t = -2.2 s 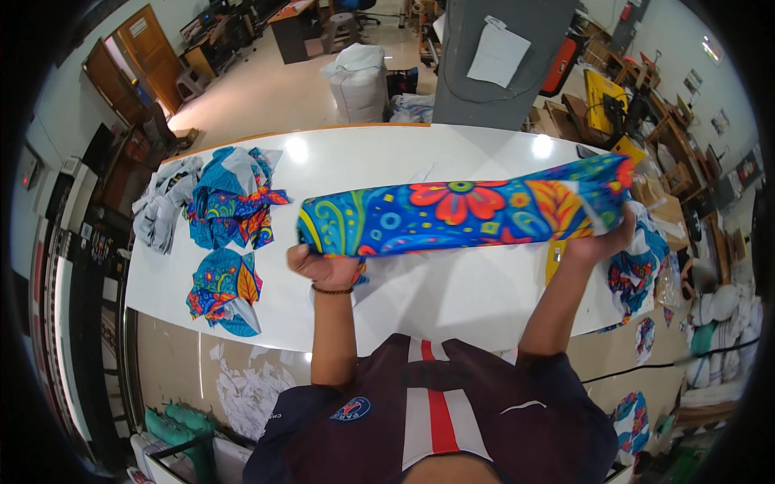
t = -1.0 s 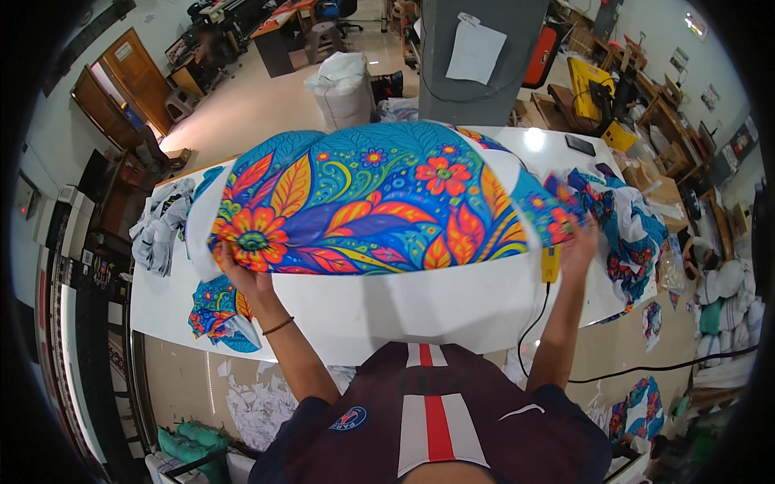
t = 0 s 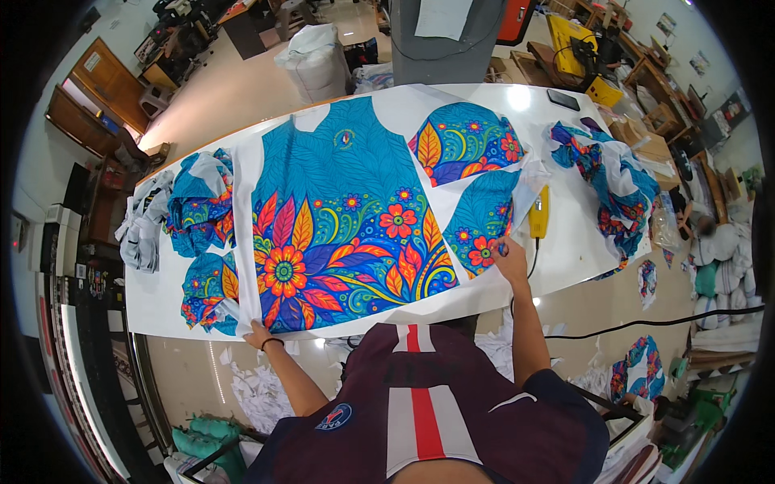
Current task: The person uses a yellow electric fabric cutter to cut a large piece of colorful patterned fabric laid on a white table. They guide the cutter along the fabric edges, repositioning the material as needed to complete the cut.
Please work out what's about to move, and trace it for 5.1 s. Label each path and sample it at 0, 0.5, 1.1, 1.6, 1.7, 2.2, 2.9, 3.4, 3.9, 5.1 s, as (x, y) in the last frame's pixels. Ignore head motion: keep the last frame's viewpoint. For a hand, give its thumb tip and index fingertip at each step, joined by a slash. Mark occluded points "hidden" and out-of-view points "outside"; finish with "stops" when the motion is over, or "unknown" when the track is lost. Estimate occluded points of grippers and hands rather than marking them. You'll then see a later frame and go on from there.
yellow electric fabric cutter: (539, 212) (541, 209) (548, 256) (520, 291) (510, 294) (509, 312) (472, 320) (464, 308) (450, 276) (423, 181)
left hand: (253, 318)/(247, 329) (293, 289)/(269, 283) (304, 295)/(273, 286) (299, 294)/(270, 286) unknown
right hand: (498, 246)/(500, 244) (531, 208)/(536, 216) (540, 263)/(538, 265) (506, 301)/(511, 289) (498, 302)/(505, 290) (500, 327)/(513, 313) (476, 346)/(496, 328) (474, 333)/(494, 317) (469, 301)/(487, 282) (440, 204)/(457, 189)

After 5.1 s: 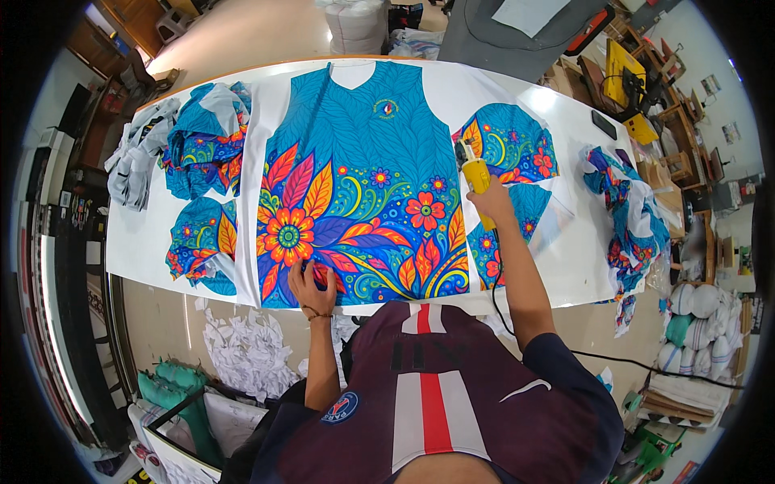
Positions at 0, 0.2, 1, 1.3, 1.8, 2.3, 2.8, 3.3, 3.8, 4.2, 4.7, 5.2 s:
yellow electric fabric cutter: (476, 175) (471, 161) (507, 170) (544, 169) (544, 250) (492, 243) (473, 209) (479, 201) (482, 198) (480, 195) (473, 187) (464, 174)
left hand: (329, 271)/(312, 262) (329, 273)/(312, 264) (340, 269)/(310, 257) (376, 251)/(341, 219) (344, 290)/(314, 239) (388, 261)/(359, 220) (392, 269)/(362, 230) (322, 216)/(286, 198) (333, 225)/(302, 203) stops
right hand: (469, 195)/(488, 183) (466, 180)/(484, 168) (507, 181)/(505, 179) (539, 183)/(539, 177) (536, 263)/(538, 255) (485, 265)/(494, 253) (471, 236)/(490, 220) (481, 227)/(497, 204) (486, 223)/(502, 196) (487, 218)/(498, 191) (478, 211)/(491, 188) (462, 197)/(479, 182)

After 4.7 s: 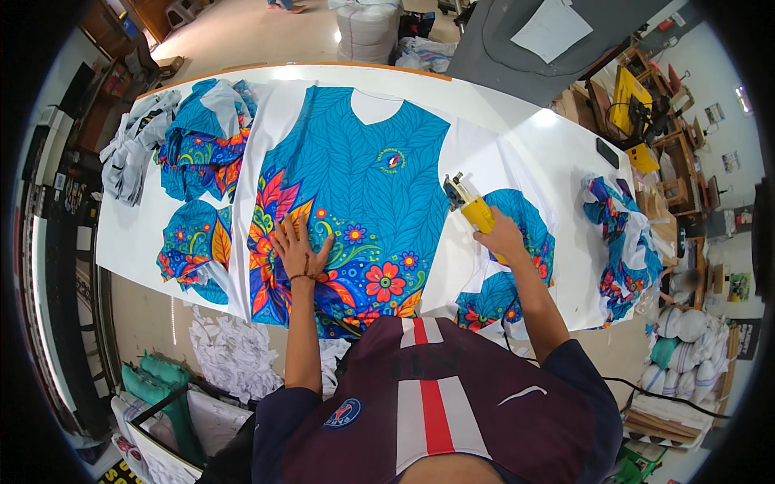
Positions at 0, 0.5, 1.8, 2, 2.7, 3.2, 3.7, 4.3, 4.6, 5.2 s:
large teal floral shirt fabric: (350, 208) (350, 208) (350, 208) (350, 208) (328, 200) (321, 222) stops
yellow electric fabric cutter: (473, 211) (466, 197) (471, 140) (474, 132) (546, 202) (474, 294) (466, 261) (463, 243) (456, 227) (434, 179)
left hand: (330, 238)/(300, 215) (333, 237)/(302, 214) (335, 240)/(304, 216) (331, 242)/(301, 217) (414, 245)/(405, 214) (351, 296)/(350, 278) (383, 256)/(366, 231) unknown
right hand: (477, 235)/(491, 212) (462, 220)/(480, 205) (458, 152)/(479, 153) (462, 143)/(481, 146) (536, 214)/(541, 208) (469, 317)/(483, 302) (465, 287)/(482, 271) (463, 268)/(480, 249) (458, 251)/(474, 231) (437, 206)/(452, 185)

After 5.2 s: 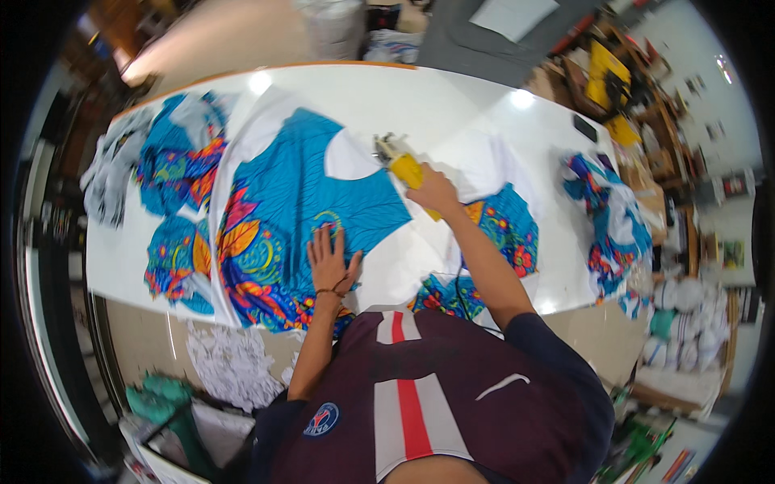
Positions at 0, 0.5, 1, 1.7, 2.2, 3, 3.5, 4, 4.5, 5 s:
large teal floral shirt fabric: (300, 220) (300, 220) (300, 220) (300, 220) (384, 247) (394, 234) (409, 231) (390, 216) (384, 225) (389, 228)
yellow electric fabric cutter: (406, 169) (535, 237) (567, 305) (516, 245) (541, 232) (548, 267) (550, 271) (551, 268) (548, 261) (531, 285)
fabric piece with floral sleeve prints: (498, 235) (498, 235) (495, 205) (596, 204) stops
left hand: (360, 254)/(341, 228) (419, 296)/(420, 248) (505, 218)/(499, 202) (396, 215)/(377, 195) (470, 257)/(466, 249) (473, 136)/(433, 117) (346, 143)/(330, 142) (347, 126)/(321, 110) (385, 300)/(355, 252) (430, 300)/(405, 266)
right hand: (410, 196)/(424, 174) (524, 251)/(529, 241) (560, 317)/(563, 311) (520, 260)/(523, 254) (542, 244)/(541, 244) (547, 277)/(547, 273) (550, 282)/(548, 279) (549, 276)/(547, 276) (544, 270)/(544, 268) (538, 307)/(550, 290)

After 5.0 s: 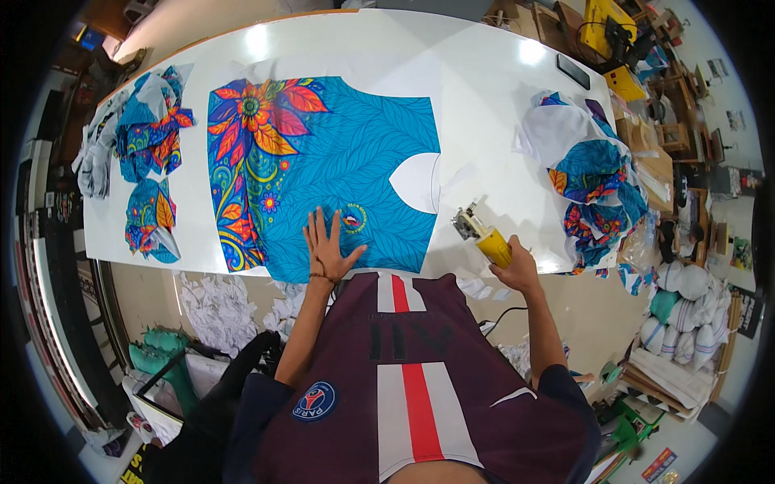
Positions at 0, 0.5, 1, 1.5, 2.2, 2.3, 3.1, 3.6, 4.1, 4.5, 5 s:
large teal floral shirt fabric: (317, 173) (315, 175) (315, 175) (315, 175) (315, 175) (315, 175) (313, 172) (310, 174) (317, 170) (310, 168) (299, 163)
yellow electric fabric cutter: (487, 241) (478, 220) (474, 211) (466, 210) (451, 209) (449, 209) (431, 199) (426, 191) (453, 207) (458, 238) (411, 240)
left hand: (364, 248)/(336, 211) (348, 246)/(324, 217) (334, 250)/(310, 229) (332, 244)/(311, 222) (338, 239)/(322, 216) (338, 238)/(323, 215) (348, 229)/(338, 206) (381, 235)/(379, 214) (413, 252)/(415, 240) (333, 206)/(325, 199) (333, 201)/(334, 183)
right hand: (493, 267)/(509, 249) (492, 242)/(490, 211) (491, 231)/(484, 200) (484, 230)/(477, 198) (465, 233)/(464, 202) (463, 233)/(462, 203) (436, 228)/(447, 200) (428, 218)/(442, 193) (463, 233)/(468, 205) (462, 265)/(472, 239) (399, 261)/(422, 247)

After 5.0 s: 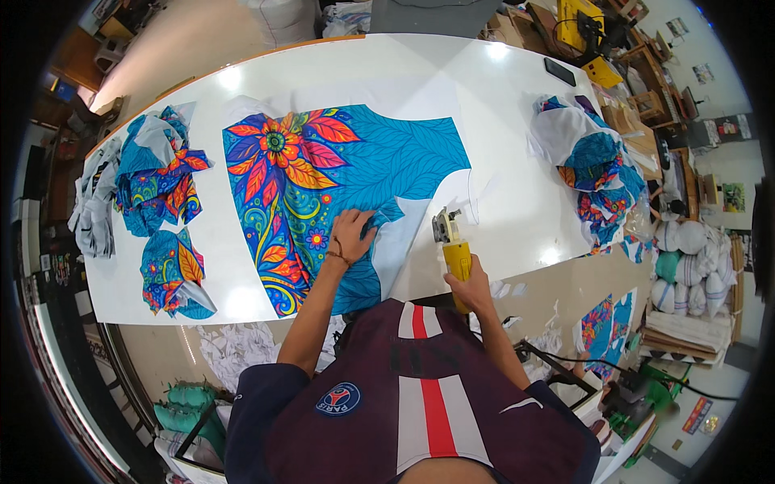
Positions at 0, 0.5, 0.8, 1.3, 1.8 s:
yellow electric fabric cutter: (454, 254) (444, 237) (447, 234) (454, 223) (463, 202)
right hand: (448, 275)/(464, 259) (430, 252)/(448, 247) (432, 248)/(450, 245) (437, 231)/(454, 231) (445, 206)/(459, 208)

